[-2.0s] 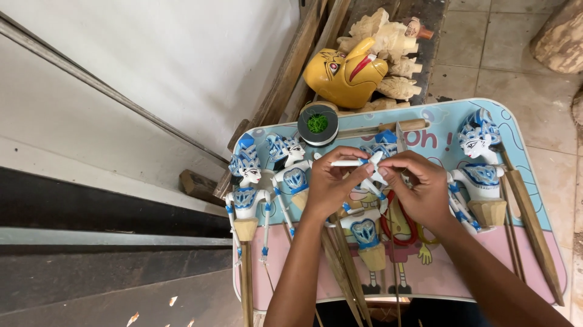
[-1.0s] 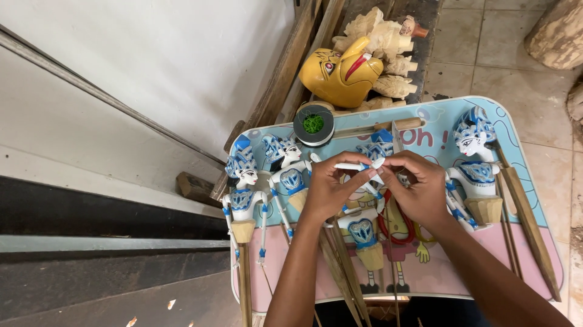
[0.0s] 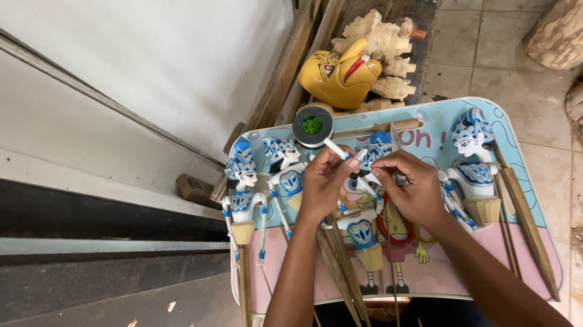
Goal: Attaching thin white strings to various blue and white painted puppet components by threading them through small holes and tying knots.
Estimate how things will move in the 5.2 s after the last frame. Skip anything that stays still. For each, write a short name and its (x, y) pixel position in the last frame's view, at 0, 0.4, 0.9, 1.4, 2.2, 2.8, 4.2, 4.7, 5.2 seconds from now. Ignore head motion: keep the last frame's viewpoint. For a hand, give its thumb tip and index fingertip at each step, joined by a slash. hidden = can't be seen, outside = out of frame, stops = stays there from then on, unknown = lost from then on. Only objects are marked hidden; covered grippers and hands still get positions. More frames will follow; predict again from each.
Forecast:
white puppet upper arm with blue band: (340, 152) (325, 153) (320, 169) (323, 165) (333, 153) (325, 163) (344, 161) (331, 160) (338, 180)
left hand: (354, 160)/(353, 154) (330, 164)/(326, 148) (317, 184)/(310, 164) (315, 177)/(324, 161) (326, 155)/(332, 149) (323, 158)/(328, 159) (345, 161)/(337, 133) (340, 163)/(330, 145) (346, 172)/(326, 149)
right hand: (376, 165)/(371, 165) (372, 170)/(367, 167) (370, 171)/(364, 169) (372, 170)/(366, 168) (381, 172)/(373, 173) (383, 164)/(372, 163) (365, 184)/(368, 169) stops

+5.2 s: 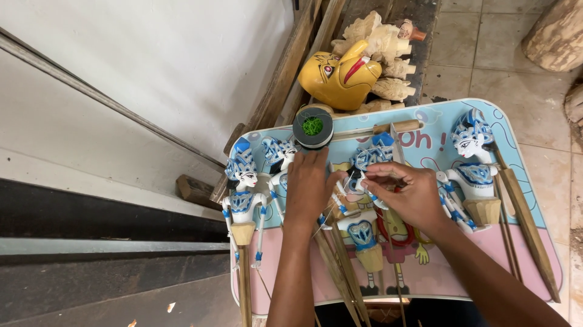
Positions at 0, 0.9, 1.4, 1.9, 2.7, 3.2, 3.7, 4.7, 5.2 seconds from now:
white puppet upper arm with blue band: (340, 204) (340, 204) (340, 204) (340, 203) (335, 188) stops
left hand: (346, 173)/(327, 150) (317, 181)/(304, 182) (316, 183)/(311, 179) (330, 198)/(333, 194) (314, 169)/(318, 159) (311, 181)/(301, 172) (321, 194)/(304, 192) (317, 172)/(326, 155) (312, 180)/(317, 174)

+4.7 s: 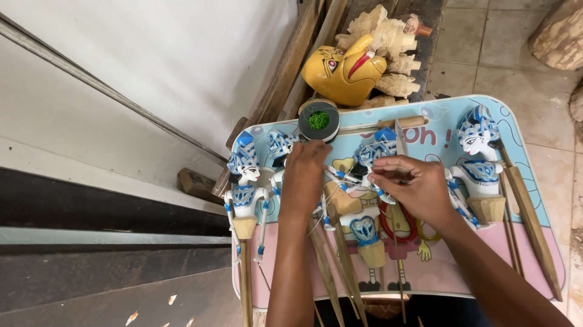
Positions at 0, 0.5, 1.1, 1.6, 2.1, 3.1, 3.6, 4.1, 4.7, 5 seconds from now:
white puppet upper arm with blue band: (342, 174) (342, 174) (342, 174) (342, 174) (342, 174) (342, 176) (343, 174) (346, 175) (356, 163) (358, 164)
white puppet forearm with string and rod: (381, 193) (381, 193) (381, 192) (379, 193) (381, 192) (394, 181) (390, 184) stops
left hand: (321, 167)/(330, 150) (315, 175)/(320, 169) (339, 182)/(344, 172) (342, 176)/(347, 164) (319, 161)/(326, 154) (342, 180)/(348, 168) (338, 180)/(334, 161) (330, 174)/(341, 166) (341, 168)/(347, 160) (346, 169)/(349, 158)
right hand: (374, 176)/(373, 162) (374, 176)/(373, 162) (374, 175)/(374, 162) (370, 176)/(372, 162) (372, 176)/(373, 161) (389, 163)/(393, 148) (386, 168)/(389, 152) (384, 169)/(387, 154) stops

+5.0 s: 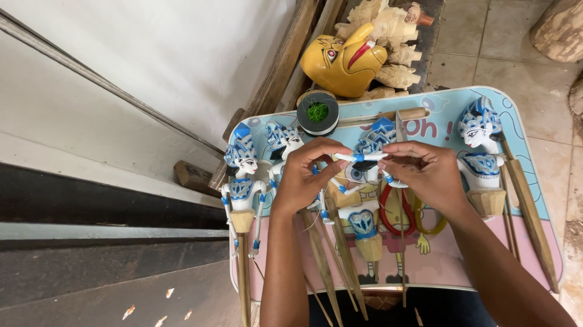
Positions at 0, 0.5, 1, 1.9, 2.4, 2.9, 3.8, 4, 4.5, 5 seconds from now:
white puppet upper arm with blue band: (360, 157) (353, 152) (351, 154) (355, 156) (356, 158) (359, 153) (360, 143) (362, 144) (353, 141) (351, 140)
white puppet forearm with string and rod: (389, 178) (397, 179) (400, 186) (394, 188) (390, 192) (377, 180) (376, 183) (377, 183) (374, 178) (373, 178)
left hand: (347, 162)/(350, 150) (332, 151)/(344, 141) (332, 149)/(347, 141) (346, 149)/(350, 146) (346, 148)/(351, 146) (370, 165)/(365, 151) (370, 160)/(360, 148) (371, 161)/(361, 148) (365, 159)/(357, 146) (365, 161)/(360, 145)
right hand: (385, 166)/(385, 149) (384, 168)/(383, 152) (377, 174)/(379, 153) (374, 175)/(376, 156) (373, 176)/(374, 160) (376, 172)/(377, 159) (373, 170)/(375, 153) (374, 171)/(378, 153) (391, 153)/(377, 151) (416, 141)/(395, 145)

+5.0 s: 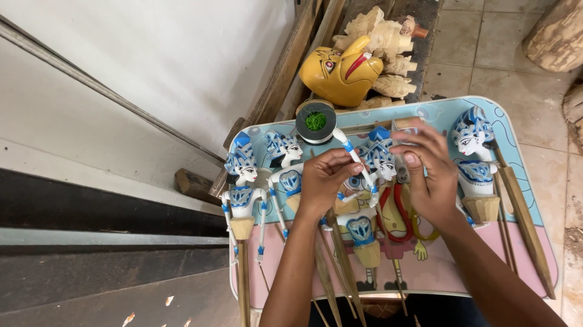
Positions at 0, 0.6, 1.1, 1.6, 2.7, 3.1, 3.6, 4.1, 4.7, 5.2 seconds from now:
white puppet upper arm with blue band: (349, 147) (352, 150) (352, 153) (349, 150) (359, 170) (363, 179) (368, 179) (369, 182) (371, 183) (373, 184)
white puppet forearm with string and rod: (371, 183) (370, 187) (368, 188) (367, 181) hidden hidden (370, 194) (372, 198) (391, 201) (395, 204)
left hand: (363, 167)/(357, 152) (366, 171)/(362, 155) (367, 172)/(358, 161) (362, 169)/(354, 156) (384, 173)/(397, 168) (375, 169)/(373, 163) (329, 148)/(330, 150) (328, 150)/(330, 150) (345, 153)/(346, 153) (341, 151)/(343, 152)
right hand: (410, 148)/(390, 151) (406, 164)/(387, 176) (374, 178)/(375, 180) (369, 182)/(373, 177) (374, 183)/(387, 191) (368, 187)/(374, 189) (371, 189)/(369, 183) (372, 192)/(374, 185) (386, 171)/(363, 166) (377, 178)/(366, 184)

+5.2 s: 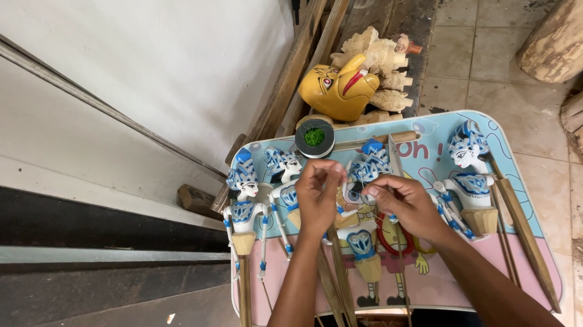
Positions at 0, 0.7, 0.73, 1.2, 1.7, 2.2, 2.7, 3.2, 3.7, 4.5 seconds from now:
white puppet upper arm with blue band: (371, 197) (373, 192) (373, 192) (372, 193) (373, 193) (372, 193) (372, 193) (372, 194) (377, 183) hidden
white puppet forearm with string and rod: (393, 216) (396, 209) (395, 209) (396, 210) (395, 211) (396, 209) (397, 209) hidden hidden (393, 202)
left hand: (338, 166)/(340, 166) (363, 181)/(368, 175) (362, 181)/(367, 175) (365, 183)/(373, 175) (370, 183)/(373, 172) (367, 181)/(370, 176) stops
right hand: (374, 191)/(364, 197) (378, 178)/(367, 176) (378, 178)/(367, 175) (376, 183)/(370, 174) (376, 183)/(369, 173) (376, 182)/(374, 171) (375, 182)/(372, 179) (374, 183)/(371, 181) (374, 186)/(372, 173) (392, 184)/(373, 160)

